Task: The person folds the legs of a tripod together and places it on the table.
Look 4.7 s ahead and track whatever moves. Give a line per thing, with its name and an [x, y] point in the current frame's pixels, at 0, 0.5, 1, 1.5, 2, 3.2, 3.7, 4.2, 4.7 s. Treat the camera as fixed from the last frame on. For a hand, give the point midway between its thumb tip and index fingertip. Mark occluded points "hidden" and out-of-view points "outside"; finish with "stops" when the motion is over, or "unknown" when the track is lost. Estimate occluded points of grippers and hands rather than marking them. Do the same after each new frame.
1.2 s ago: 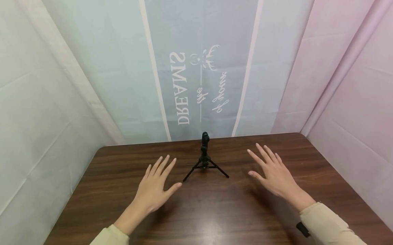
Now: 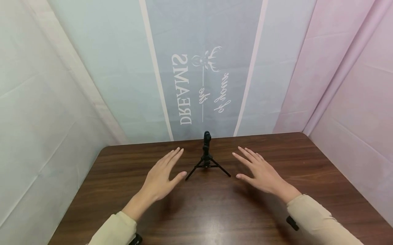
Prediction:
left hand: [187, 162] [188, 156] [193, 152] [200, 146] [205, 140] [213, 140] stops
right hand: [238, 166] [233, 167] [231, 167] [228, 167] [227, 168] [226, 174] [228, 176] [229, 179] [229, 180]

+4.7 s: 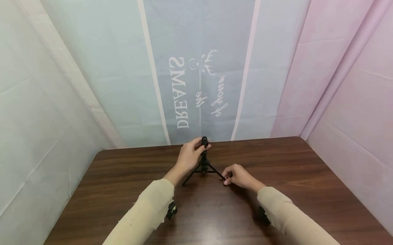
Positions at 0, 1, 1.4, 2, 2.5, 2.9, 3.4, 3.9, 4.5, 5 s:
small black tripod: [203, 162] [204, 161] [202, 161] [203, 161] [203, 162] [203, 162] [202, 160] [200, 159] [199, 156] [197, 155]
left hand: [212, 144] [211, 143] [210, 142] [210, 143] [210, 144] [210, 143] [209, 142] [207, 141] [205, 139] [203, 138]
right hand: [226, 184] [226, 182] [225, 181] [225, 182] [226, 183] [225, 182] [223, 180] [221, 178] [218, 176] [214, 175]

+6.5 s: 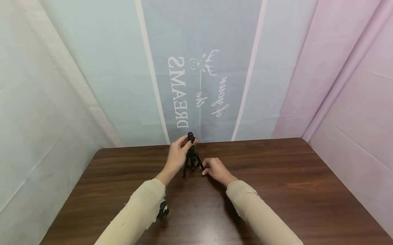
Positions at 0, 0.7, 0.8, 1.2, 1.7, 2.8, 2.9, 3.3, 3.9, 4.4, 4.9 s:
small black tripod: [192, 154] [190, 152] [190, 152] [189, 152] [183, 152] [181, 160] [182, 160] [187, 162] [191, 164] [196, 167] [197, 169]
left hand: [198, 139] [197, 137] [197, 137] [194, 138] [174, 137] [165, 156] [166, 157] [169, 163] [175, 166] [181, 170] [184, 172]
right hand: [204, 173] [202, 171] [202, 171] [199, 170] [202, 169] [212, 166] [214, 165] [219, 165] [223, 164] [225, 166] [226, 168]

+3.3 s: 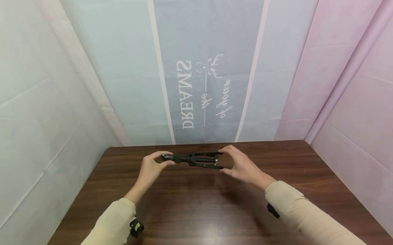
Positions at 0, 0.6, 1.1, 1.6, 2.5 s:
small black tripod: [192, 159] [196, 161] [200, 164] [202, 167] [201, 170]
left hand: [176, 160] [181, 163] [187, 168] [189, 170] [188, 173]
right hand: [223, 163] [227, 162] [229, 164] [230, 166] [229, 170]

